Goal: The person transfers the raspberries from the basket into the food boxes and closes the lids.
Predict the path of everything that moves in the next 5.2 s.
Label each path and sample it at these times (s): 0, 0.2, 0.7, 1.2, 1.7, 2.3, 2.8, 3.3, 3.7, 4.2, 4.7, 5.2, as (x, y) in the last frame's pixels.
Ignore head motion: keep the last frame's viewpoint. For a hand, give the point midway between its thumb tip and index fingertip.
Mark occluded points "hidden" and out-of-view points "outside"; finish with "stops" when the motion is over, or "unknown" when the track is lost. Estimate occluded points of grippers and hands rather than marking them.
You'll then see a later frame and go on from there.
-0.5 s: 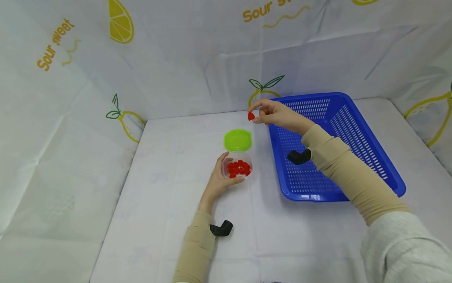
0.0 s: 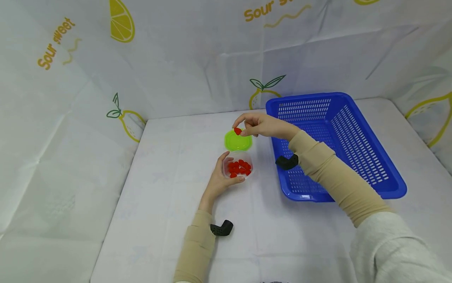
red raspberry: (238, 131) (234, 138) (235, 157) (238, 163) hidden hidden hidden hidden hidden hidden hidden hidden
green plastic lid: (239, 140) (239, 140) (239, 140) (239, 140) (239, 140) (239, 140) (239, 140) (239, 140) (238, 140) (235, 138) (239, 156) (240, 164)
left hand: (242, 165) (242, 164) (242, 165) (242, 165) (242, 165) (235, 162) (222, 134) (223, 132) (221, 133) (226, 138) (231, 154) (232, 160)
right hand: (242, 130) (239, 137) (240, 158) (244, 164) (244, 164) (242, 136) (250, 124) (254, 128) (252, 127) (252, 131) (257, 153) (259, 163)

